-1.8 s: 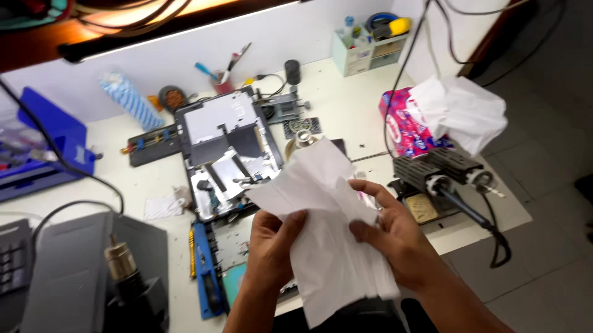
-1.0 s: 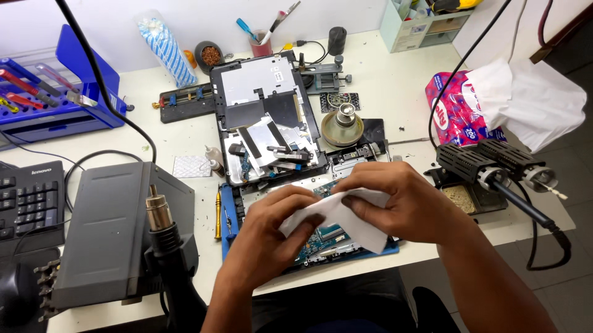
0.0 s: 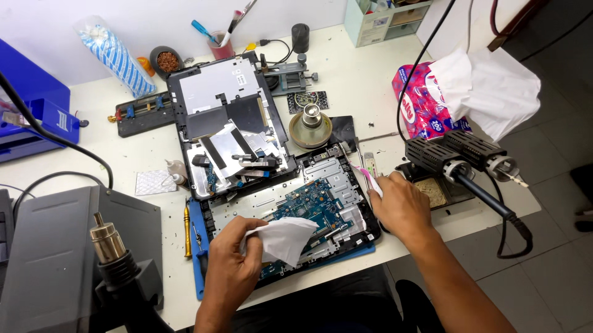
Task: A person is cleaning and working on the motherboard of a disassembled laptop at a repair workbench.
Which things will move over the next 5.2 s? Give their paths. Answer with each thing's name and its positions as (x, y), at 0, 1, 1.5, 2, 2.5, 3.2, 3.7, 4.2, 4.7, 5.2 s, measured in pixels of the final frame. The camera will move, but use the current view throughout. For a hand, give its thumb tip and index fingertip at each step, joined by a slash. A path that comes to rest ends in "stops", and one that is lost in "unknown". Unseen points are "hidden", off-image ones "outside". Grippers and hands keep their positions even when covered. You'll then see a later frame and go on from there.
white tissue sheet: (283, 239) (281, 247) (281, 236) (282, 231) (276, 227) (250, 237) (235, 232) (236, 234) (293, 227) (309, 220)
pink and white toothbrush: (370, 179) (338, 132) (333, 142) (330, 139) (337, 131) (340, 194) (336, 221) (324, 229) (365, 217) (339, 222)
left hand: (253, 237)/(267, 231) (250, 241)/(265, 239) (249, 234)/(263, 229) (251, 236)/(263, 225) (248, 230)/(256, 220) (227, 231)/(229, 224) (216, 245)/(215, 228) (215, 253)/(217, 232) (263, 219)/(266, 208) (283, 230)/(278, 220)
right hand: (371, 190)/(378, 184) (348, 151)/(338, 138) (343, 156)/(333, 147) (341, 156)/(330, 145) (349, 151)/(344, 131) (357, 210)/(344, 200) (351, 240)/(349, 229) (334, 248)/(336, 240) (375, 242)/(374, 228) (357, 247)/(343, 226)

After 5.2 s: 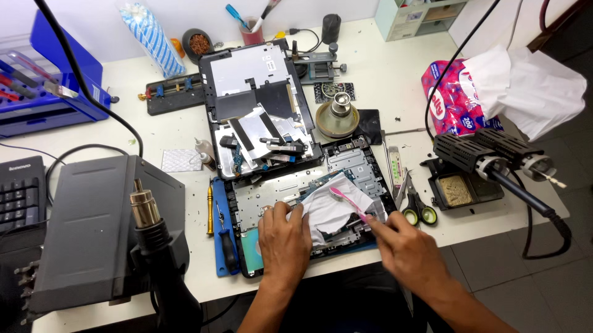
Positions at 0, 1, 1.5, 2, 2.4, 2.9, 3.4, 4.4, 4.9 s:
white tissue sheet: (332, 207) (328, 193) (331, 196) (301, 196) (323, 217) (321, 217) (333, 195) (299, 168) (334, 202)
pink and white toothbrush: (360, 213) (354, 215) (345, 222) (400, 192) (348, 225) (347, 222) (395, 210) (406, 176) (363, 133)
left hand: (305, 216)/(301, 206) (311, 208)/(307, 198) (312, 217)/(309, 204) (272, 199)/(273, 187) (305, 220)/(296, 202) (296, 221)/(296, 199) (318, 186)/(317, 170) (274, 181)/(276, 164) (315, 206)/(318, 198)
right hand: (378, 238)/(365, 216) (372, 239)/(360, 218) (362, 247)/(345, 223) (411, 220)/(405, 194) (365, 246)/(351, 224) (365, 243)/(347, 219) (409, 234)/(400, 212) (419, 196)/(409, 177) (372, 158)/(369, 136)

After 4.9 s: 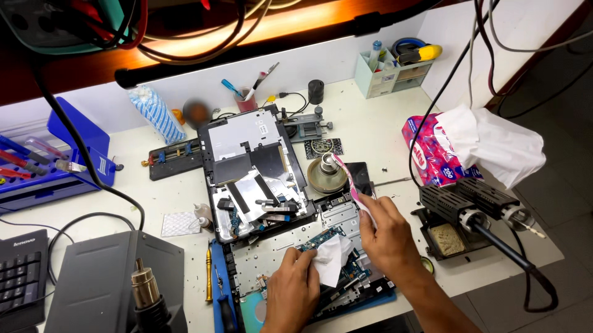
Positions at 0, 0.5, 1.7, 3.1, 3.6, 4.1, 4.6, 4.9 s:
white tissue sheet: (332, 258) (333, 258) (328, 248) (310, 267) (311, 269) (310, 270) (310, 268) (322, 262)
pink and white toothbrush: (353, 191) (346, 189) (369, 253) (351, 263) (375, 283) (387, 278) (369, 268) (391, 240)
left hand: (313, 264)/(316, 254) (317, 265)/(320, 253) (317, 265)/(315, 259) (298, 289)/(293, 287) (305, 287)/(294, 293) (304, 287)/(293, 287) (304, 285)/(292, 289) (312, 277)/(307, 271)
right hand: (363, 214)/(359, 192) (357, 204)/(349, 188) (388, 274)/(373, 254) (371, 285)/(354, 262) (402, 302)/(377, 284) (427, 298)/(396, 281) (394, 285)/(371, 268) (411, 265)/(396, 242)

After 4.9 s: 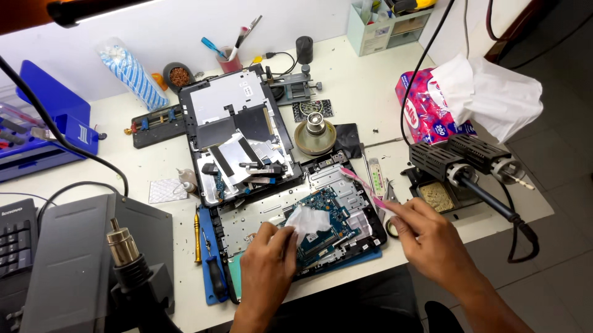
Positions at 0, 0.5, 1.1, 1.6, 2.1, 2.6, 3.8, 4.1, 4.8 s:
white tissue sheet: (307, 222) (333, 204) (318, 198) (320, 204) (320, 218) (318, 215) (315, 205) (313, 204) (338, 219)
pink and white toothbrush: (376, 199) (362, 222) (366, 208) (347, 222) (341, 212) (339, 227) (328, 229) (350, 212) (360, 230)
left hand: (296, 236)/(292, 232) (315, 226)/(307, 215) (301, 226)/(299, 211) (306, 237)/(307, 217) (303, 241)/(298, 220) (291, 238)/(295, 217) (293, 235)/(294, 214) (291, 232)/(292, 210) (311, 239)/(316, 214)
right hand: (395, 222)/(381, 201) (382, 243)/(368, 220) (383, 232)/(371, 208) (365, 247)/(349, 223) (363, 237)/(344, 213) (360, 247)/(344, 225) (345, 250)/(329, 228) (366, 238)/(354, 213) (377, 253)/(360, 231)

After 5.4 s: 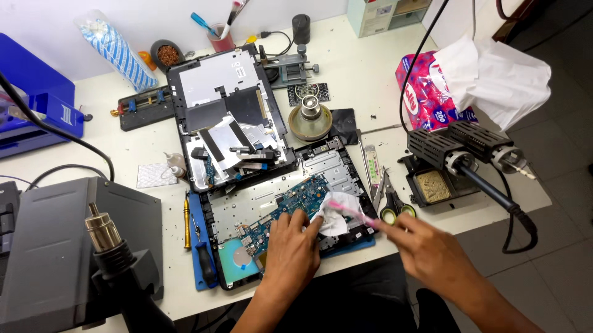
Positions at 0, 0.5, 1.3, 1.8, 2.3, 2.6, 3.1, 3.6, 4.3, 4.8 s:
white tissue sheet: (335, 213) (341, 219) (278, 223) (250, 227) (259, 215) (260, 215) (260, 221) (267, 222) (280, 234) (284, 236)
pink and white toothbrush: (367, 220) (365, 228) (298, 238) (313, 211) (285, 250) (289, 238) (296, 240) (305, 232) (315, 231) (310, 240)
left hand: (313, 238)/(318, 216) (314, 236)/(320, 217) (259, 256)/(259, 236) (235, 246)/(234, 241) (255, 256)/(254, 246) (255, 253)/(253, 241) (258, 246)/(256, 240) (250, 246)/(249, 236) (261, 258)/(259, 259) (259, 261)/(258, 259)
right hand: (398, 243)/(371, 221) (406, 248)/(374, 231) (331, 255)/(301, 236) (338, 234)/(318, 212) (313, 268)/(288, 252) (317, 255)/(290, 238) (323, 258)/(299, 239) (331, 250)/(306, 229) (342, 246)/(318, 230) (344, 250)/(315, 239)

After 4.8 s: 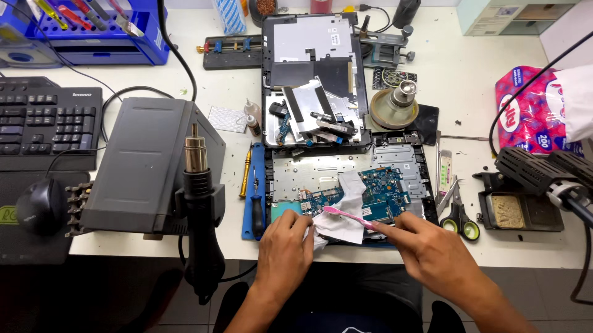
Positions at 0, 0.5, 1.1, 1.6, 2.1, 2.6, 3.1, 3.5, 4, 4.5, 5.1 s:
white tissue sheet: (343, 213) (310, 180) (336, 212) (363, 192) (359, 199) (321, 191) (343, 213) (325, 190) (351, 185) (359, 183) (342, 196)
pink and white toothbrush: (366, 224) (352, 187) (361, 165) (431, 157) (388, 155) (373, 175) (375, 153) (366, 180) (363, 190) (410, 134) (386, 139)
left hand: (312, 229)/(311, 227) (304, 203)/(281, 174) (295, 216)/(311, 199) (312, 206)/(312, 205) (352, 209)/(335, 210) (291, 165)/(292, 159) (351, 211)/(340, 176) (308, 170)/(308, 142) (300, 195)/(298, 135) (352, 188)/(339, 158) (329, 189)/(334, 190)
right hand: (399, 244)/(372, 225) (339, 238)/(339, 197) (352, 192)/(355, 192) (383, 193)/(409, 206) (372, 180)/(383, 188) (361, 198)/(365, 199) (354, 168)/(353, 165) (355, 192)/(365, 192) (352, 196)/(360, 170) (390, 164)/(373, 163) (372, 173)/(376, 171)

